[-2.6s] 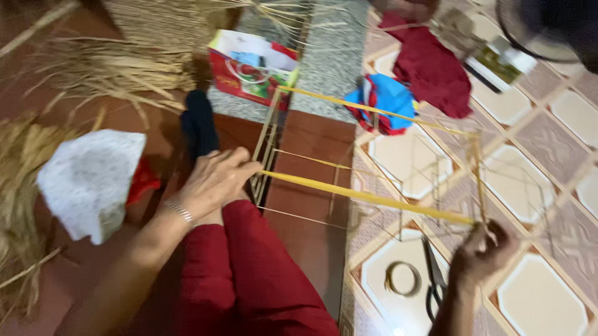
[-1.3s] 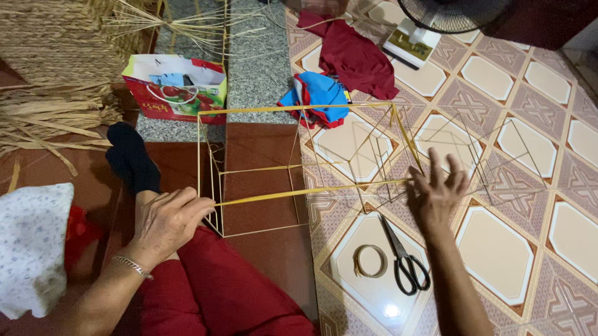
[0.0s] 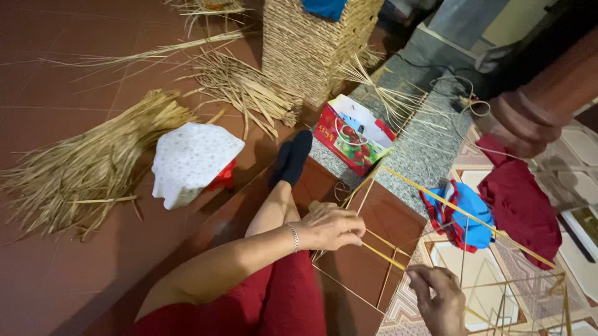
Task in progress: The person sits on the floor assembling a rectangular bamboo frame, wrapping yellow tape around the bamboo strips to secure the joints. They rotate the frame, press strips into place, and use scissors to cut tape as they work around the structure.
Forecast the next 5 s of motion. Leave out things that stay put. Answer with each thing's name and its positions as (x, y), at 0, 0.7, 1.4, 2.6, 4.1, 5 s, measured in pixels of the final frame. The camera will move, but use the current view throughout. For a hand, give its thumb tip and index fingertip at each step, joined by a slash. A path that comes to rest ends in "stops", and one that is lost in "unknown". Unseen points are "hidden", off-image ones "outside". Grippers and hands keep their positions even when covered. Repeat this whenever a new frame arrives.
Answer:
rectangular bamboo frame: (435, 261) (436, 260) (441, 256) (458, 256) stops
yellow tape roll with orange-white core: (316, 207) (313, 213) (345, 231) (346, 222) (441, 229) (391, 183)
left hand: (359, 244)/(354, 236) (355, 248)/(346, 238) (346, 237)/(355, 221) (331, 215)/(330, 234) (458, 216)/(441, 220) (418, 192)/(406, 172)
right hand: (413, 275)/(417, 269) (397, 269)/(398, 270) (368, 244)/(365, 242) (401, 207)/(398, 206) outside outside

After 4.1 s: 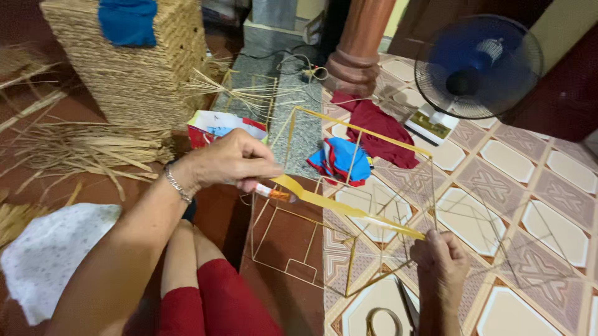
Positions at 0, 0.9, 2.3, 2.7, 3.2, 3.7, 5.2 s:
rectangular bamboo frame: (341, 201) (341, 201) (350, 204) (352, 204) (356, 204) (356, 199) (326, 181)
yellow tape roll with orange-white core: (276, 189) (231, 174) (230, 192) (242, 199) (256, 207) (271, 215) (318, 191)
left hand: (280, 171)/(274, 182) (255, 169)/(238, 158) (289, 221)/(278, 214) (296, 224)/(283, 220) (299, 226)/(286, 223) (275, 229)/(280, 183) (290, 231)/(303, 200)
right hand: (436, 234)/(436, 250) (438, 231)/(435, 239) (423, 226)/(438, 222) (444, 221)/(455, 218) (344, 222)/(349, 219) (297, 223)/(292, 209) (417, 153)/(412, 164)

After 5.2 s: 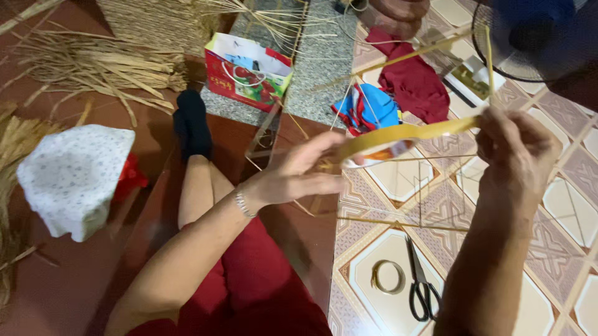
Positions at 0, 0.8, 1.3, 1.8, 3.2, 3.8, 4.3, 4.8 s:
rectangular bamboo frame: (374, 135) (373, 161) (373, 161) (373, 161) (374, 166) (350, 162) (342, 148) (339, 151)
yellow tape roll with orange-white core: (377, 147) (376, 201) (301, 162) (248, 139) hidden hidden (252, 158) (263, 166)
left hand: (341, 186)/(356, 155) (380, 191)/(375, 197) (298, 149)/(293, 158) (274, 136)/(254, 130) (288, 182)/(281, 180) (298, 173)/(291, 171) (307, 174)/(299, 167) (307, 189)/(302, 189)
right hand: (493, 116)/(481, 128) (453, 238)/(452, 244) (461, 235)/(457, 241) (470, 228)/(461, 235) (472, 211)/(477, 209) (425, 191)/(418, 183) unknown

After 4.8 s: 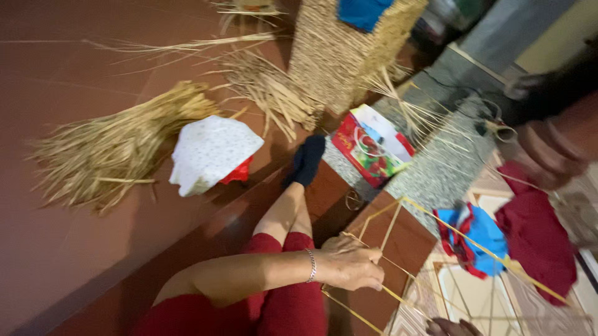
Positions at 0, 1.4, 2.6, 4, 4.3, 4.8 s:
rectangular bamboo frame: (430, 275) (462, 310) (470, 297) (461, 285) stops
yellow tape roll with orange-white core: (346, 240) (352, 279) (344, 263) (397, 246) (347, 203) hidden
left hand: (375, 290)/(369, 285) (353, 298)/(374, 258) (325, 259)/(322, 271) (413, 231)/(394, 234) (378, 215)/(356, 193) (385, 216)/(389, 196)

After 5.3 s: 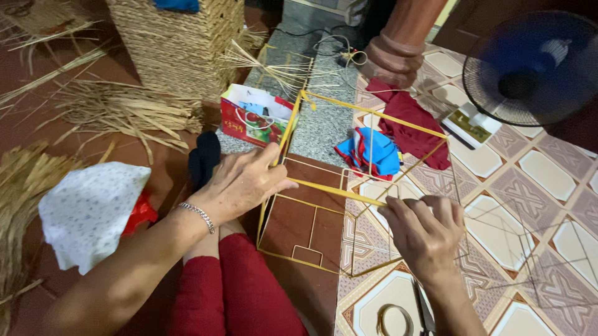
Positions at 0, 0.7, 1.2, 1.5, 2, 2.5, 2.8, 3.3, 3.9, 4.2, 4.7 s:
rectangular bamboo frame: (353, 185) (356, 186) (358, 198) (366, 184) (349, 178) (336, 184) (351, 184) (353, 181) (357, 178) (357, 179) (360, 186)
black scissors: (423, 311) (423, 311) (423, 311) (430, 327) (401, 289) (371, 248) (335, 297) (312, 290) (288, 263) (286, 262) (307, 294)
left hand: (287, 186)/(271, 179) (281, 199)/(305, 186) (293, 207)/(298, 199) (311, 206)/(305, 200) (336, 200)/(332, 195) (305, 189)/(302, 164) (297, 200)/(302, 195) (291, 207)/(285, 207) (294, 210)/(292, 205) (293, 212)/(290, 210) (259, 234)/(260, 232)
right hand: (385, 208)/(393, 202) (464, 203)/(460, 199) (447, 308)/(448, 307) (424, 335)/(432, 335) unknown

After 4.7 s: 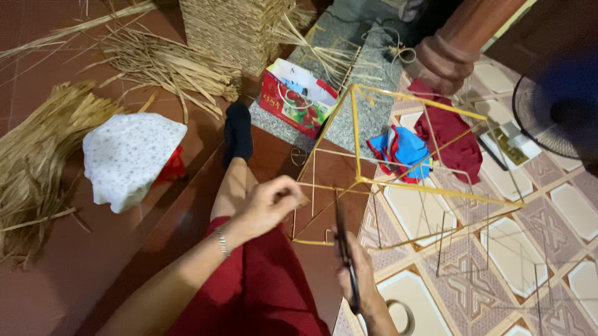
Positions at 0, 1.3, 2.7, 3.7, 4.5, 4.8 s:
rectangular bamboo frame: (397, 173) (397, 173) (374, 172) (372, 182) (386, 183) (386, 183)
yellow tape roll with orange-white core: hidden (193, 220) (401, 193) (329, 203) (365, 286) (366, 288)
black scissors: (345, 254) outside outside stops
left hand: (298, 198)/(299, 197) (180, 205)/(180, 201) (420, 157)/(416, 156) (328, 176)/(333, 178) (373, 295)/(377, 281) (363, 303)/(379, 270)
right hand: (338, 263)/(342, 233) outside (342, 298)/(374, 271) (426, 235)/(410, 226) (376, 292)/(380, 286) (399, 291)/(401, 292)

